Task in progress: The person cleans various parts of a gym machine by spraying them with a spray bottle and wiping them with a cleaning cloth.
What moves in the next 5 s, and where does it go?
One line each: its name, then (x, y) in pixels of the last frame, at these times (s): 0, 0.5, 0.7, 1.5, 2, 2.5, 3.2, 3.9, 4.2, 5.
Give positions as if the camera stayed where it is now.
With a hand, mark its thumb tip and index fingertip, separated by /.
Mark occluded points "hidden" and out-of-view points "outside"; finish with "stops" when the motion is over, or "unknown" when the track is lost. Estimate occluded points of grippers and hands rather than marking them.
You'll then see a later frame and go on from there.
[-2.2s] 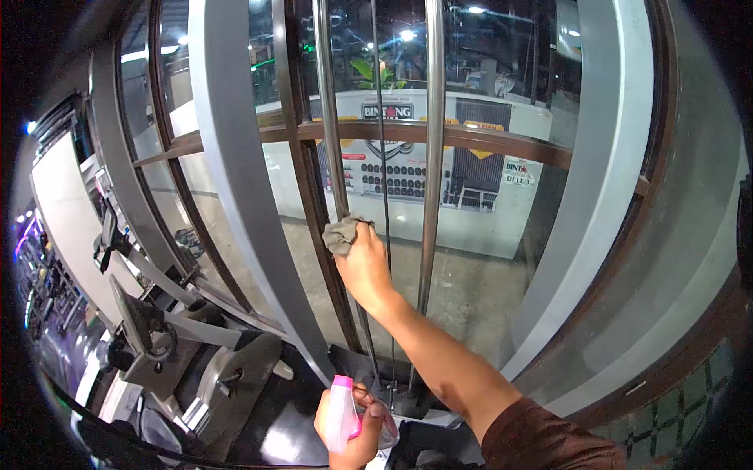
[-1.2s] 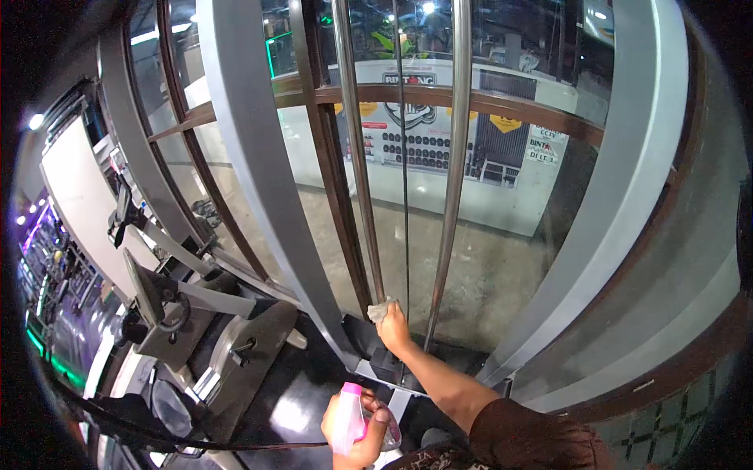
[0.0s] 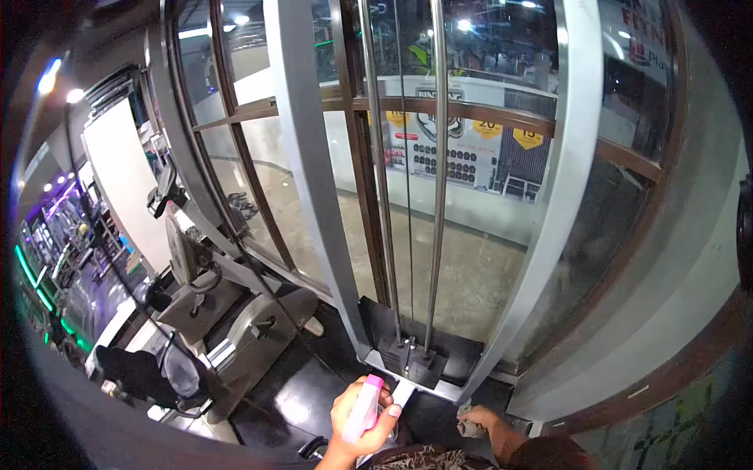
clear spray bottle with pink nozzle: (367, 410) outside outside hidden hidden hidden hidden hidden hidden hidden
grey-beige cleaning cloth: (469, 422) (457, 434) outside hidden hidden outside hidden hidden hidden hidden
left hand: (396, 405)/(383, 396) outside outside unknown
right hand: (457, 419)/(464, 418) (461, 437)/(453, 412) outside/(441, 436) unknown

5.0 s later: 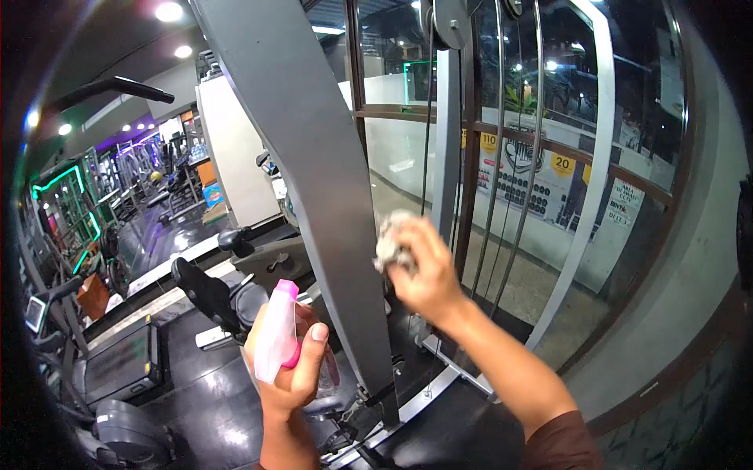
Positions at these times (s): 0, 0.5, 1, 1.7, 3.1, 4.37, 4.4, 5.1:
clear spray bottle with pink nozzle: (284, 340) (268, 314) (190, 287) (105, 210) (180, 289) (242, 373) (244, 376) (343, 407)
grey-beige cleaning cloth: (395, 241) (352, 267) (333, 169) (227, 57) (271, 94) (368, 306) (366, 292) (378, 312)
left hand: (320, 327)/(306, 316) (302, 308)/(290, 293) (219, 280)/(214, 260) (126, 181)/(117, 165) (197, 273)/(191, 241) (259, 370)/(248, 335) (262, 374)/(250, 339) (360, 404)/(350, 406)
right hand: (392, 260)/(391, 234) (351, 287)/(340, 268) (339, 183)/(333, 153) (234, 62)/(218, 39) (278, 111)/(269, 93) (375, 323)/(363, 309) (375, 312)/(364, 298) (380, 326)/(374, 316)

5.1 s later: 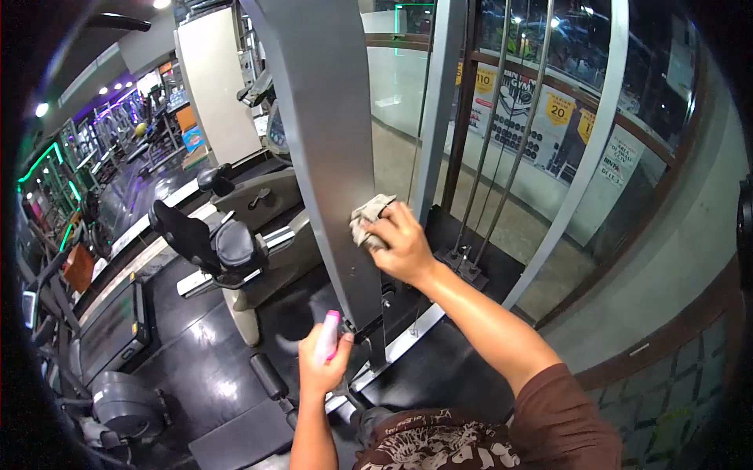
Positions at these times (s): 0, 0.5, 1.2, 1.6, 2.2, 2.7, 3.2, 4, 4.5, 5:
clear spray bottle with pink nozzle: (329, 341) (307, 354) (283, 351) (270, 348) (248, 325) (256, 300) (239, 306) (197, 274) (184, 284) (175, 292)
grey-beige cleaning cloth: (371, 220) (362, 256) (360, 243) (374, 319) (341, 194) (388, 254) (358, 264) (226, 4) (323, 269) (239, 39)
left hand: (349, 337)/(338, 340) (326, 349)/(314, 329) (300, 346)/(288, 326) (285, 341)/(277, 327) (267, 322)/(260, 306) (276, 298)/(271, 292) (260, 302)/(256, 292) (221, 263)/(216, 257) (201, 270)/(200, 265) (191, 279)/(192, 272)
right hand: (372, 238)/(365, 223) (354, 277)/(345, 263) (350, 255)/(351, 247) (375, 326)/(374, 314) (339, 215)/(322, 194) (391, 269)/(396, 250) (345, 275)/(345, 262) (246, 36)/(206, 13) (311, 297)/(313, 287) (237, 83)/(236, 70)

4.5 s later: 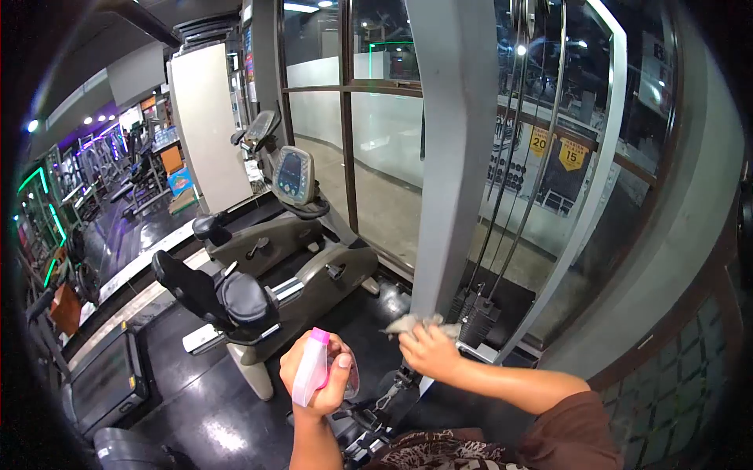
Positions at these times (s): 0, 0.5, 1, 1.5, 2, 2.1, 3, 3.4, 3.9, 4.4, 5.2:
clear spray bottle with pink nozzle: (318, 371) (320, 385) (341, 379) (316, 370) (307, 354) (300, 356) (291, 338) (297, 336) (292, 354) (315, 356) (323, 359)
grey-beige cleaning cloth: (418, 325) (469, 115) (414, 375) outside (433, 247) (428, 201) outside (397, 47) (423, 159) (423, 317) (431, 285)
left hand: (344, 353)/(335, 347) (349, 367)/(339, 358) (369, 363)/(357, 352) (342, 352)/(332, 341) (336, 337)/(326, 330) (331, 339)/(320, 330) (341, 331)/(336, 315) (338, 325)/(337, 316) (328, 342)/(322, 322) (342, 345)/(333, 331) (347, 347)/(337, 335)
right hand: (410, 353)/(409, 343) (462, 163)/(463, 149) (405, 389)/(405, 386) outside (428, 288)/(425, 270) (423, 248)/(417, 230) outside (431, 73)/(431, 66) (450, 189)/(445, 168) (421, 341)/(418, 329) (425, 313)/(424, 299)

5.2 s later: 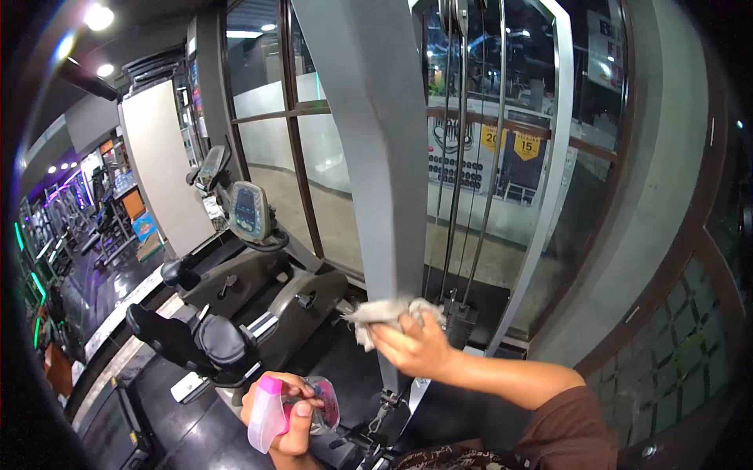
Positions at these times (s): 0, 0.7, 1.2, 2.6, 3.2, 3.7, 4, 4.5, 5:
clear spray bottle with pink nozzle: (282, 412) (333, 420) (405, 467) outside outside outside outside outside outside
grey-beige cleaning cloth: (386, 317) (389, 266) (399, 374) (392, 393) (446, 467) (415, 441) (391, 426) (388, 417) (395, 420)
left hand: (302, 400)/(293, 386) (357, 406)/(339, 397) (419, 447)/(406, 446) outside outside outside outside outside outside
right hand: (385, 346)/(380, 332) (394, 307)/(385, 287) (405, 394)/(398, 386) (406, 405)/(395, 400) (445, 464)/(450, 460) (418, 452)/(417, 444) (394, 426)/(392, 420) (394, 421)/(392, 414) (400, 431)/(400, 420)

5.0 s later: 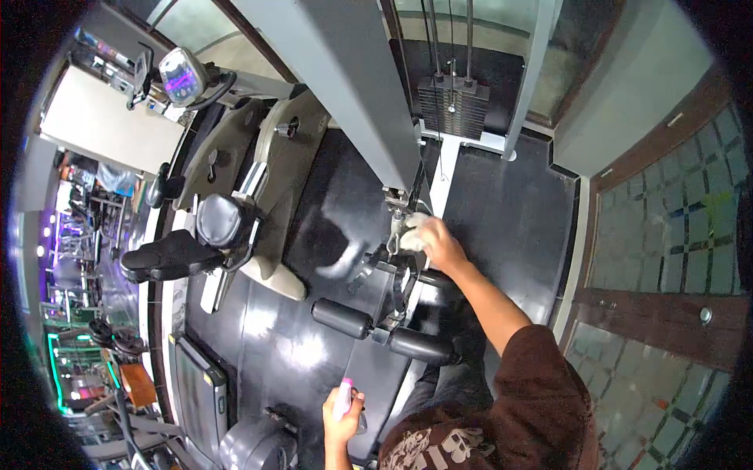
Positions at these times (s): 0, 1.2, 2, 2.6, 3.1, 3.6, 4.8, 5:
clear spray bottle with pink nozzle: (345, 401) (324, 401) (332, 406) (352, 420) (371, 417) (387, 406) (365, 444) (351, 450)
grey-beige cleaning cloth: (415, 233) (413, 252) (415, 238) (410, 320) (445, 337) (441, 324) (441, 362) (427, 337)
left hand: (360, 396)/(354, 395) (342, 398)/(335, 396) (350, 403)/(343, 401) (369, 417)/(363, 415) (387, 416)/(380, 415) (401, 406)/(394, 407) (378, 440)/(372, 440) (366, 446)/(360, 446)
right hand: (425, 247)/(421, 231) (427, 261)/(418, 256) (423, 240)/(416, 226) (413, 342)/(415, 336) (457, 346)/(461, 342) (442, 331)/(448, 321) (455, 376)/(448, 369) (429, 355)/(426, 345)

